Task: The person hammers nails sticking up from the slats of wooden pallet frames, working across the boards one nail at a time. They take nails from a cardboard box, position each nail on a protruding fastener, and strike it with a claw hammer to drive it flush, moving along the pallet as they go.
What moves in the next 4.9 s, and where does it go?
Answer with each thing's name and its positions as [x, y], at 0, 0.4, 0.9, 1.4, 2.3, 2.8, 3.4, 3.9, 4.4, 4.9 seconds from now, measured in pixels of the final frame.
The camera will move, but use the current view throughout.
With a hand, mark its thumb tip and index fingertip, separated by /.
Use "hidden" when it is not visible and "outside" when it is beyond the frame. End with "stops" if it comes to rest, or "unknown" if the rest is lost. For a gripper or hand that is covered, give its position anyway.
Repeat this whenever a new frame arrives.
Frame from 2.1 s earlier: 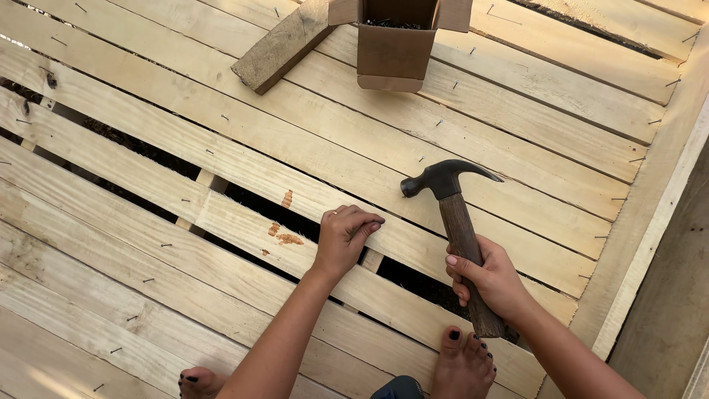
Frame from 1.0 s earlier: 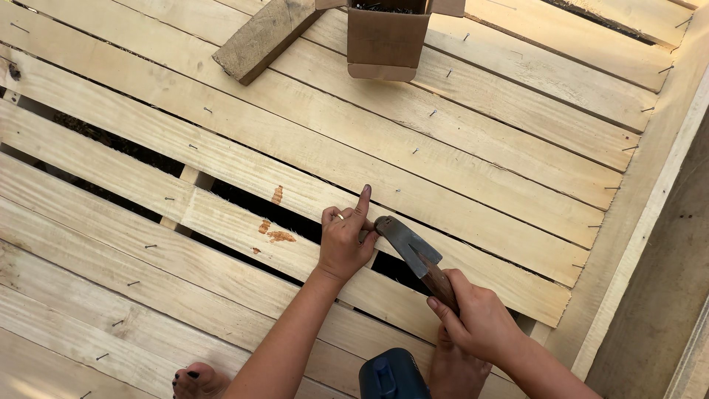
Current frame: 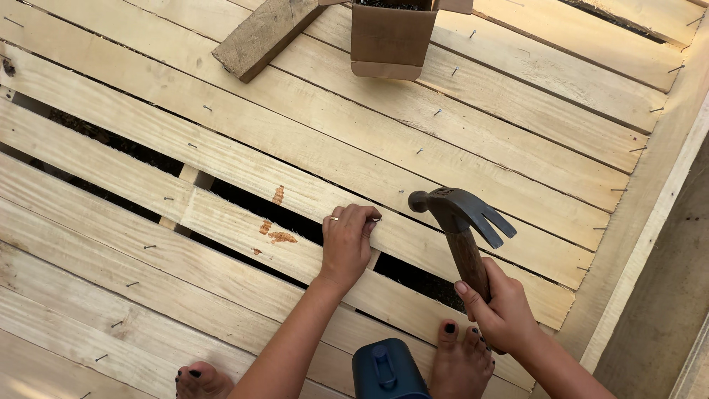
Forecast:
claw hammer with wooden handle: [465, 250] [459, 254] [455, 257] [438, 280] [442, 253] [520, 140] [584, 228] [690, 396] [591, 392] [583, 394]
small metal nail: hidden hidden hidden hidden hidden hidden hidden outside [551, 286] [549, 292]
left hand: [371, 224]/[381, 218] [379, 228]/[376, 227] [381, 227]/[377, 225] [380, 229]/[377, 227] [359, 229]/[361, 222] [393, 10]/[388, 15] [381, 6]/outside outside [549, 283]/[538, 278] [542, 287]/[532, 284]
right hand: [459, 283]/[468, 286] [454, 287]/[465, 289] [452, 292]/[459, 284] [439, 306]/[447, 285] [440, 281]/[452, 269] [499, 180]/[499, 185] [562, 253]/[553, 256] outside/[632, 398] [565, 397]/[550, 392] [556, 397]/[543, 395]

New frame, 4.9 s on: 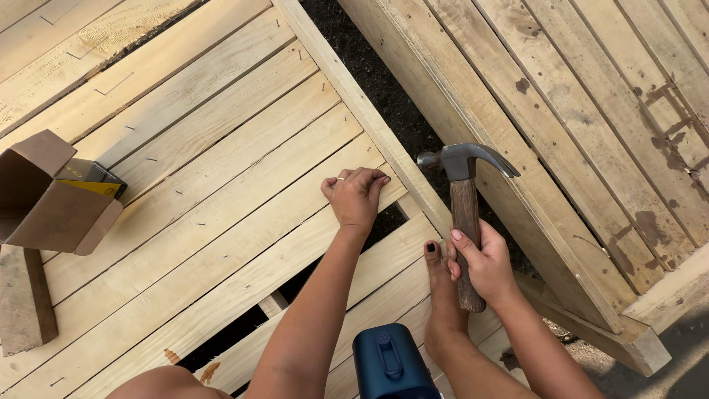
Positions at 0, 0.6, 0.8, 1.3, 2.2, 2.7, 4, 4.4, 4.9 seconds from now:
claw hammer with wooden handle: [464, 208] [445, 219] [429, 222] [439, 218] [446, 200] [369, 155] [144, 144] [136, 120] [173, 142]
open cardboard box of nails: [55, 197] [55, 197] [55, 197] [55, 197] [55, 197] [55, 197] [55, 197] [81, 208] [113, 195]
left hand: [387, 177]/[381, 182] [393, 178]/[383, 158] [389, 181]/[381, 163] [379, 205]/[375, 196] [378, 218]/[378, 197] [380, 222]/[383, 205] [95, 196]/[96, 207] [87, 189]/[77, 192] [115, 164]/[113, 154]
right hand: [455, 231]/[453, 236] [440, 248]/[447, 244] [422, 244]/[436, 236] [427, 242]/[441, 233] [434, 226]/[438, 234] [368, 187]/[377, 193] [162, 181]/[169, 173] [164, 154]/[174, 149] [180, 190]/[195, 183]

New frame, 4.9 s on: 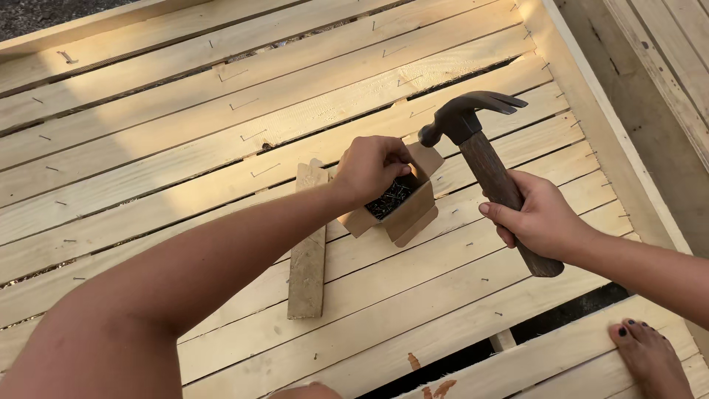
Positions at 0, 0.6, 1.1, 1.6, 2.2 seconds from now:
claw hammer with wooden handle: [489, 168] outside outside [660, 354] outside
open cardboard box of nails: [393, 197] [382, 196] [501, 221] [504, 198] [493, 222]
left hand: [406, 172]/[406, 164] [373, 173]/[381, 175] [534, 197]/[537, 202] [584, 188]/[585, 191] [542, 318]/[552, 326]
right hand: [480, 208]/[488, 205] [702, 278]/[708, 268] outside [623, 338]/[628, 344] outside

